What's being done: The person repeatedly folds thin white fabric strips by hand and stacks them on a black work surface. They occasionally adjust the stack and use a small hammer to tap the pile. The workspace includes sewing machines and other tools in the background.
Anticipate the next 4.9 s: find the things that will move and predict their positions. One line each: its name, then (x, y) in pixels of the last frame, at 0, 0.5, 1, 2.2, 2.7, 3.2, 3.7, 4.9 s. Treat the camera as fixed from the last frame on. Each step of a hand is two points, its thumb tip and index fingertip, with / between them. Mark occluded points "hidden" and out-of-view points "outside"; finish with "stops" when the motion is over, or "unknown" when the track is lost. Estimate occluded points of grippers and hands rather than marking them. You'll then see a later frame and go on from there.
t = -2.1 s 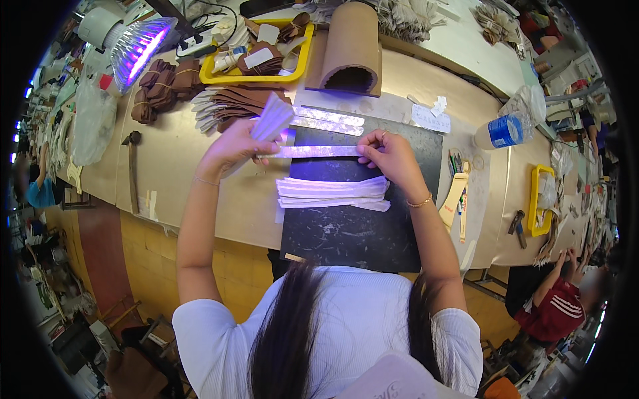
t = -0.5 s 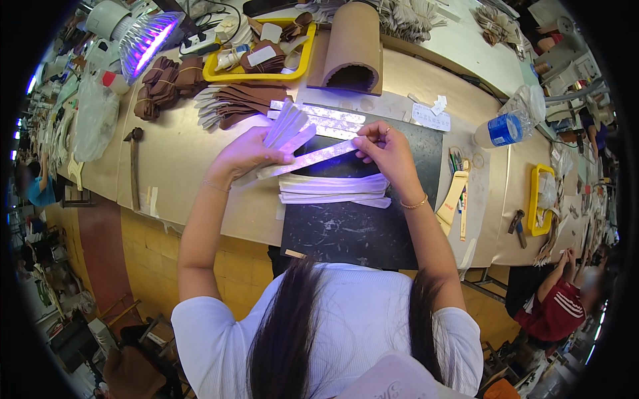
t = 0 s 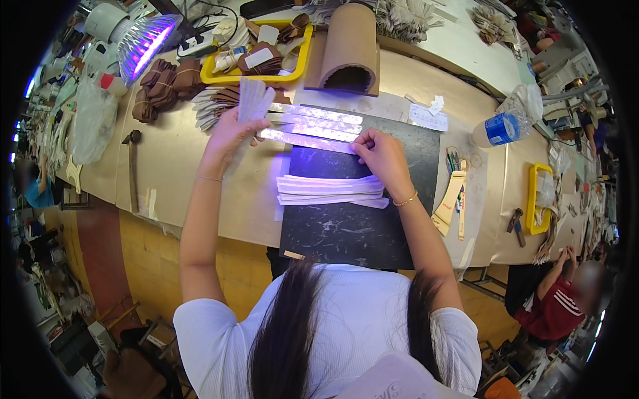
fanned bundle of silver strips: (252, 110) (285, 134) (265, 121) (305, 155) (316, 160) (251, 139) (242, 140) (240, 126)
stack of white-backed silver strips: (332, 191) (332, 191) (332, 191) (329, 232) stops
left hand: (267, 122)/(261, 115) (297, 155)/(295, 150) (273, 149)/(272, 138) (314, 155)/(322, 160) (327, 167)/(327, 172) (261, 158)/(261, 152) (252, 136)/(257, 139) (252, 138)/(252, 138)
right hand: (353, 146)/(357, 148) (340, 141)/(346, 128) (354, 156)/(360, 160) (333, 224)/(338, 210) (347, 154)/(353, 136) (353, 168)/(354, 170) (354, 162)/(356, 162) (346, 170)/(353, 173)

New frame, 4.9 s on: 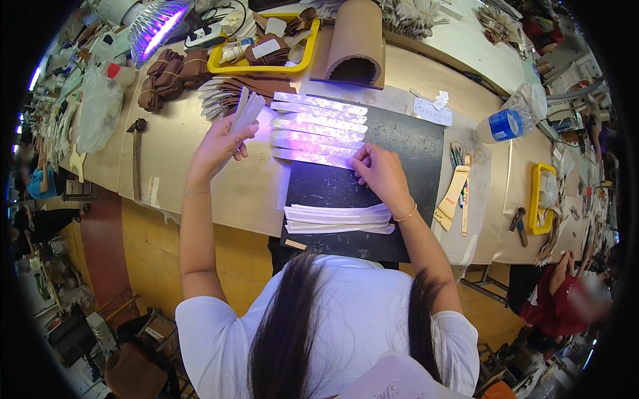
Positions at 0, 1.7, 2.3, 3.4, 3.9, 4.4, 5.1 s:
fanned bundle of silver strips: (245, 115) (242, 136) (291, 182) (273, 194) (274, 196) (273, 206) (302, 264)
silver fabric strip: hidden (310, 169) (313, 166) (305, 168) (303, 168) (297, 173) (355, 190)
left hand: (256, 127)/(257, 126) (253, 137)/(251, 139) (301, 200)/(299, 200) (280, 213)/(278, 210) (280, 214)/(280, 209) (278, 224)/(283, 212) (313, 265)/(319, 258)
right hand: (350, 161)/(357, 164) (352, 174)/(356, 172) (332, 199)/(335, 190) (334, 199)/(320, 176) (330, 183)/(331, 169) (323, 190)/(325, 182) (350, 214)/(357, 191)

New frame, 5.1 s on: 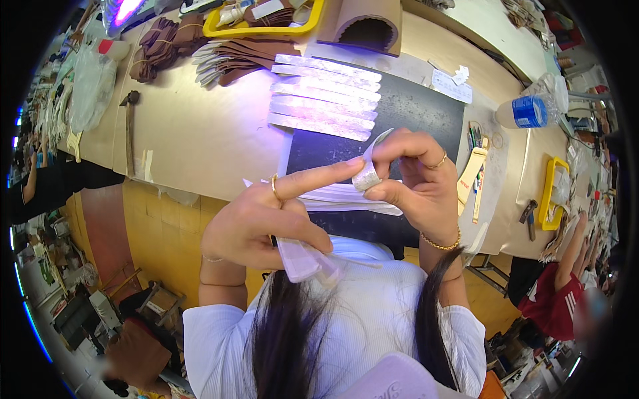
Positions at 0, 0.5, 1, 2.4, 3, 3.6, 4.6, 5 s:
fanned bundle of silver strips: (300, 254) (296, 155) (301, 158) (341, 154) (350, 161) (237, 117) (272, 152) hidden
silver fabric strip: (367, 170) (395, 173) (389, 150) (440, 67) (414, 47) stops
silver fabric strip: hidden hidden hidden hidden (365, 172) (309, 142) (315, 137) (315, 137)
silver fabric strip: hidden hidden hidden hidden hidden hidden (320, 165) (308, 151)
left hand: (312, 256)/(320, 247) (344, 204)/(344, 181) (380, 201)/(344, 176) (350, 148)/(365, 143) (362, 177)/(360, 178) (255, 128)/(255, 126) (277, 167)/(276, 169) (260, 146)/(259, 144)
right hand: (359, 197)/(368, 171) (387, 199)/(398, 166) (399, 208)/(421, 154) (446, 60)/(453, 47) (378, 161)/(379, 144) (361, 151)/(362, 146) (361, 160)/(359, 153) (358, 157)/(360, 153)

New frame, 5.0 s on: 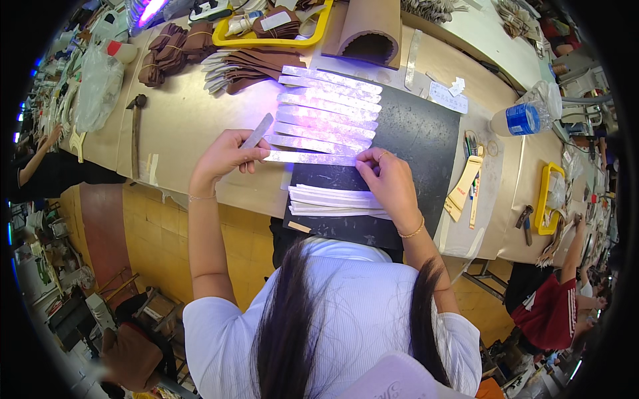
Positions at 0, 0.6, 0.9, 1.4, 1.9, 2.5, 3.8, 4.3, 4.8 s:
stack of white-backed silver strips: (339, 201) (339, 201) (339, 201) (339, 201) (339, 201) (347, 206) (354, 210) (374, 163) (380, 172)
silver fabric strip: (255, 135) (244, 118) (329, 174) (315, 170) (316, 167) (311, 165) stops
left hand: (266, 153)/(264, 151) (259, 130)/(259, 130) (319, 180)/(320, 178) (275, 160)/(270, 157) (262, 145)/(253, 136) (357, 220)/(365, 196) (371, 231)/(380, 201) (370, 146)/(385, 139) (386, 178)/(389, 150)
right hand: (359, 165)/(362, 161) (357, 165)/(365, 157) (342, 178)/(342, 156) (358, 176)/(362, 171) (364, 170)/(375, 164) (381, 215)/(387, 191) (394, 223)/(393, 192) (377, 198)/(389, 168) (398, 188)/(406, 175)

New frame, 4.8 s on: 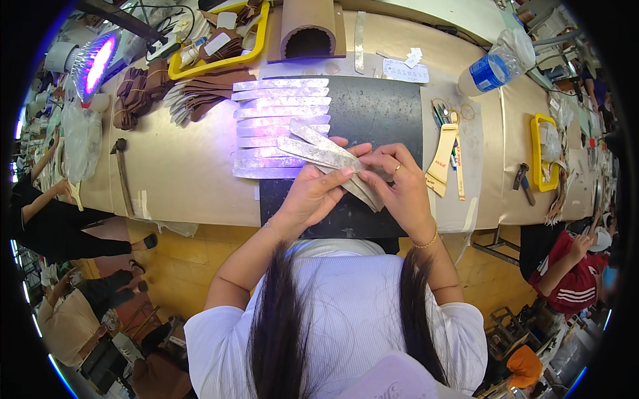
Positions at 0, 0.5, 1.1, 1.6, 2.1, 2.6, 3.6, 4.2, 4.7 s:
stack of white-backed silver strips: (329, 165) (336, 167) (335, 168) (331, 168) (333, 171) (334, 171) (338, 152) (346, 155) (347, 157)
silver fabric strip: hidden (352, 118) (376, 93) stops
silver fabric strip: hidden hidden hidden (371, 123) (378, 105) stops
left hand: (347, 168)/(345, 139) (341, 161)/(341, 142) (336, 158)/(333, 142) (341, 164)/(328, 141) (337, 162)/(335, 147) (339, 166)/(338, 151) (340, 136)/(337, 122) (347, 138)/(349, 126) (347, 141)/(351, 128)
right hand: (363, 175)/(367, 160) (389, 130)/(388, 125) (389, 111)/(392, 101) (406, 119)/(406, 118) (411, 101)/(415, 101) (364, 172)/(364, 161) (412, 103)/(416, 97) (432, 99)/(430, 101) (443, 104)/(439, 107)

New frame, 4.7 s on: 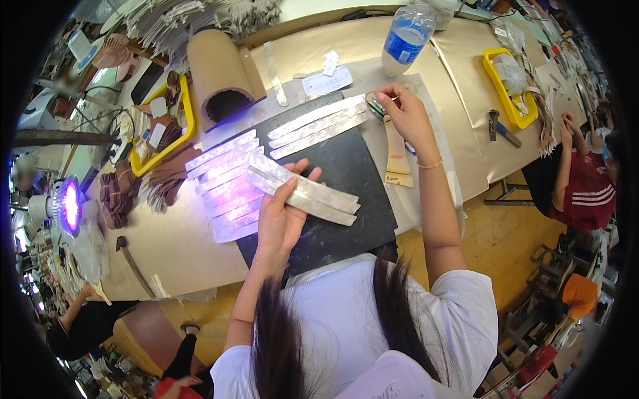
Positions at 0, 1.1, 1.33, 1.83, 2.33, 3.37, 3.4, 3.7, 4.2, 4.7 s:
stack of white-backed silver strips: (303, 191) (292, 194) (292, 199) (292, 204) (297, 206) (303, 212) (304, 211) (299, 206) (286, 200) (303, 208)
silver fabric strip: hidden (299, 184) (303, 174) (320, 150) stops
left hand: (291, 180)/(293, 164) (276, 178)/(271, 164) (276, 182)/(273, 167) (273, 190)/(273, 176) (274, 194)/(276, 178) (300, 210)/(292, 184) (301, 208)/(291, 182) (290, 200)/(280, 179) (283, 193)/(273, 179) (285, 197)/(283, 187)
right hand: (373, 98)/(373, 100) (344, 200)/(350, 195) (353, 167)/(357, 168) (366, 133)/(374, 140) (361, 125)/(369, 131) (291, 68)/(300, 59) (291, 67)/(301, 56) (314, 151)/(316, 145) (322, 209)/(317, 194) (348, 157)/(350, 154)

